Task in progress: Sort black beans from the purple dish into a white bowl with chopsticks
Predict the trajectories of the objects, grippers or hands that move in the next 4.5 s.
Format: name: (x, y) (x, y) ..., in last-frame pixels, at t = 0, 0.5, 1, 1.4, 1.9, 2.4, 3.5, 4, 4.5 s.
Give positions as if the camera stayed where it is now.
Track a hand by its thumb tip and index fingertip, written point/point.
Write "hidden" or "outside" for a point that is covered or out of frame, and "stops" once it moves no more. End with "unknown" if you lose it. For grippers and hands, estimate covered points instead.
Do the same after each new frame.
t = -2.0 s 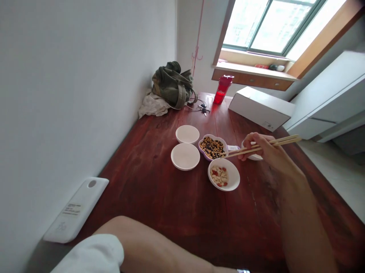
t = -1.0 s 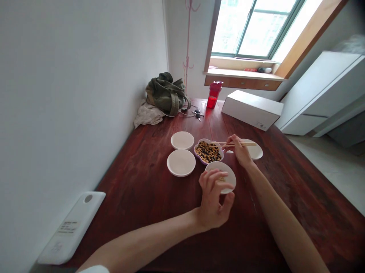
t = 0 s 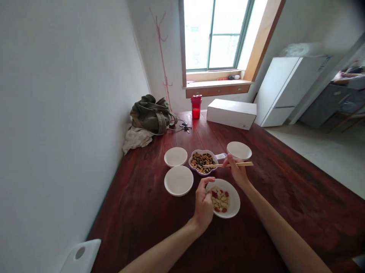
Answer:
pair of wooden chopsticks: (228, 165) (223, 166) (227, 164) (222, 167) (221, 168) (221, 167) (221, 167) (233, 167) (236, 168)
left hand: (211, 194)/(215, 183) (207, 193)/(211, 186) (208, 192)/(211, 186) (208, 192)/(211, 186) (208, 186)/(211, 180) (208, 185)/(211, 180) (209, 187)/(212, 182) (209, 187)/(210, 181) (211, 190)/(212, 182)
right hand: (227, 155)/(223, 169) (222, 159)/(218, 167) (226, 159)/(221, 166) (221, 160)/(217, 167) (220, 161)/(216, 168) (220, 160)/(216, 168) (222, 160)/(218, 169) (237, 156)/(236, 167) (240, 155)/(240, 168)

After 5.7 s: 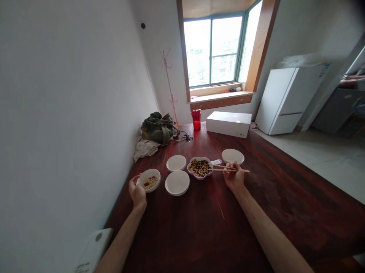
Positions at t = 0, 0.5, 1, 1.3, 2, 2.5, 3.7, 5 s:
pair of wooden chopsticks: (230, 170) (231, 170) (221, 169) (218, 169) (217, 170) (218, 170) (217, 171) (223, 170)
white bowl with dark outside: (177, 183) (177, 183) (177, 183) (179, 182) (188, 187) (193, 187) (196, 191) (198, 191)
left hand: (142, 184)/(139, 177) (149, 181)/(146, 176) (191, 188)/(182, 172) (186, 185)/(176, 173) (193, 198)/(181, 174) (198, 202)/(186, 173) (199, 209)/(187, 176) (199, 209)/(188, 176)
right hand: (234, 160)/(233, 169) (234, 160)/(231, 168) (226, 160)/(220, 168) (221, 160)/(215, 170) (223, 160)/(216, 170) (222, 161)/(216, 170) (220, 161)/(213, 171) (228, 160)/(220, 169)

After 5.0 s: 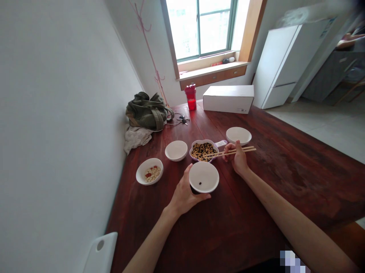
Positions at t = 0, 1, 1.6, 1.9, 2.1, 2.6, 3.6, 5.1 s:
black bean: hidden hidden (203, 162) (203, 182) stops
left hand: (210, 197)/(192, 164) (210, 196)/(192, 164) (210, 196)/(193, 164) (210, 197)/(193, 164) (210, 197)/(192, 164) (210, 197)/(193, 164) (210, 196)/(191, 164) (214, 202)/(202, 170)
right hand: (237, 140)/(227, 152) (228, 142)/(223, 154) (233, 139)/(229, 152) (231, 140)/(227, 154) (236, 138)/(229, 152) (231, 142)/(223, 154) stops

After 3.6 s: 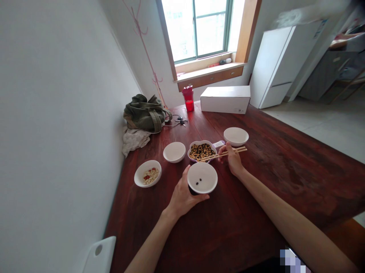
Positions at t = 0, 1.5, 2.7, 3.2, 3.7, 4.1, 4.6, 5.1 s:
left hand: (208, 197)/(190, 165) (213, 203)/(201, 171) stops
right hand: (229, 142)/(222, 154) (229, 141)/(222, 153) (226, 145)/(218, 154) (224, 145)/(217, 155) (227, 143)/(219, 154) (223, 146)/(217, 155) stops

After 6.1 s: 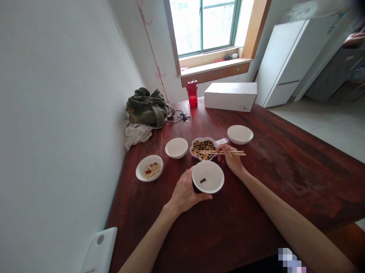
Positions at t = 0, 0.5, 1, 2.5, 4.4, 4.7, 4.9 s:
pair of wooden chopsticks: (222, 152) (224, 151) (228, 153) (220, 153) outside outside outside
black bean: hidden hidden (205, 162) (209, 184) stops
left hand: (213, 199)/(201, 168) (212, 198)/(198, 164) (212, 198)/(196, 163) (213, 199)/(199, 166) (213, 196)/(193, 161) stops
right hand: (223, 144)/(217, 153) (227, 142)/(221, 151) (235, 138)/(230, 151) (218, 148)/(215, 154) outside/(314, 268) (287, 255)/(284, 242) (285, 257)/(285, 241)

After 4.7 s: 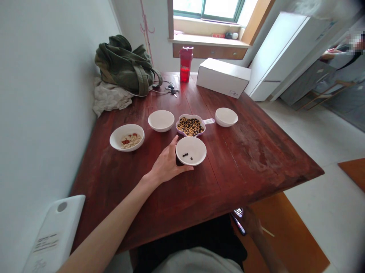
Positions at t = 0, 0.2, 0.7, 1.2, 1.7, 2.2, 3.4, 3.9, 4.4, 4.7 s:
pair of wooden chopsticks: (257, 225) (256, 225) (256, 228) (256, 229) hidden hidden (210, 128) (211, 127) (214, 127) (210, 129)

